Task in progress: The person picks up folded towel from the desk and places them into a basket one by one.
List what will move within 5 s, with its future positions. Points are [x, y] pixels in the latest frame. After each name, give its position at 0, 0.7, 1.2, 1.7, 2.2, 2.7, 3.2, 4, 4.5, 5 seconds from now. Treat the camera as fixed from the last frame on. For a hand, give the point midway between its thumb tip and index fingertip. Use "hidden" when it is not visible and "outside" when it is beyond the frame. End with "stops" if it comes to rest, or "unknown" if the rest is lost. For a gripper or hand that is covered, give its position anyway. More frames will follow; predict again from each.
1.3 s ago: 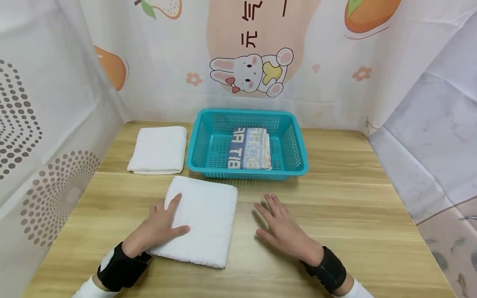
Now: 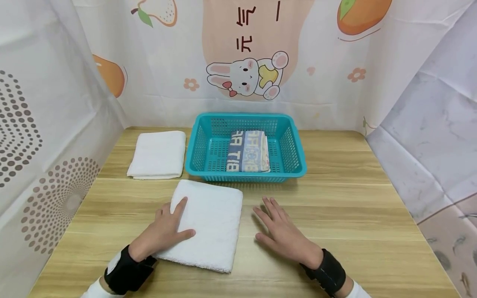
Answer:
fluffy white folded towel: [203, 225] [205, 226] [209, 226] [211, 225] [212, 225] [213, 225] [214, 225] [216, 226] [218, 227] [221, 229]
left hand: [192, 217] [195, 217] [199, 216] [201, 216] [203, 216] [203, 216] [204, 216] [205, 217] [208, 217] [210, 219]

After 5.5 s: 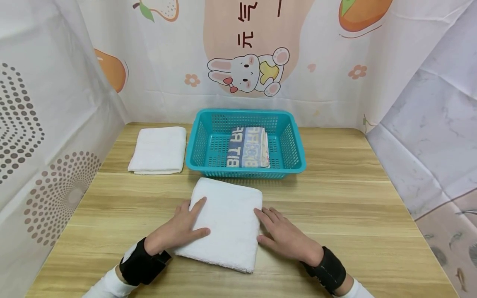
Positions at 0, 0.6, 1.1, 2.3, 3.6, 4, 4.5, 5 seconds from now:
fluffy white folded towel: [222, 224] [227, 226] [232, 226] [235, 229] stops
left hand: [210, 215] [207, 212] [203, 211] [210, 215] [210, 211] [215, 216] [223, 224] [222, 223]
right hand: [261, 225] [260, 224] [264, 213] [260, 214] [263, 211] [256, 217] [255, 223] [256, 224]

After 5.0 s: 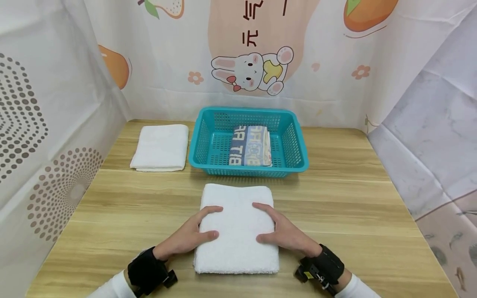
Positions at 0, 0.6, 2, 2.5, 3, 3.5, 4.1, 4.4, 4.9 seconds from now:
fluffy white folded towel: [237, 228] [237, 224] [241, 210] [242, 209] [243, 208] [244, 201] [245, 191] [245, 189] [244, 186]
left hand: [225, 221] [223, 218] [226, 204] [228, 203] [227, 202] [228, 195] [230, 184] [230, 183] [230, 180]
right hand: [258, 222] [260, 218] [266, 202] [269, 202] [271, 201] [272, 193] [272, 184] [271, 182] [271, 179]

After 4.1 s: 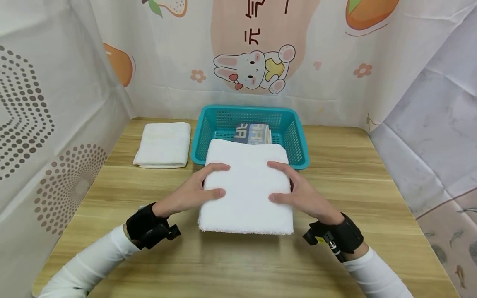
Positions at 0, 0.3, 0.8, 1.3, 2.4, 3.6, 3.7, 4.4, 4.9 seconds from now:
fluffy white folded towel: [246, 187] [246, 185] [246, 182] [246, 176] [245, 164] [249, 144] [250, 142] [250, 135] [251, 133]
left hand: [232, 181] [232, 179] [232, 176] [233, 169] [233, 157] [239, 137] [239, 135] [238, 126] [240, 127]
right hand: [273, 181] [272, 179] [272, 176] [272, 169] [270, 159] [274, 141] [274, 139] [274, 133] [274, 135]

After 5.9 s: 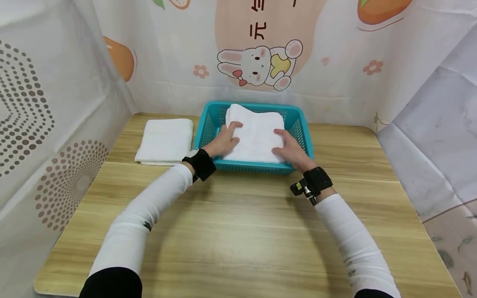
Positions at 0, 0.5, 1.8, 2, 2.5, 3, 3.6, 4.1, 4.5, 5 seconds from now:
left hand: [245, 130] [243, 133] [242, 133] [241, 134] [243, 146] [243, 157] [241, 168] [234, 174] [220, 174] [207, 167]
right hand: [279, 139] [278, 140] [278, 141] [278, 141] [277, 142] [275, 149] [266, 171] [266, 176] [267, 176] unknown

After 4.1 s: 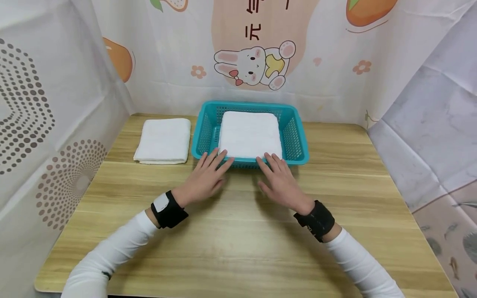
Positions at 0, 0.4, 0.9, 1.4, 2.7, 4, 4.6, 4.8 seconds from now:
left hand: [231, 170] [218, 171] [206, 164] [199, 156] [203, 151] [190, 149] [179, 144] [178, 144]

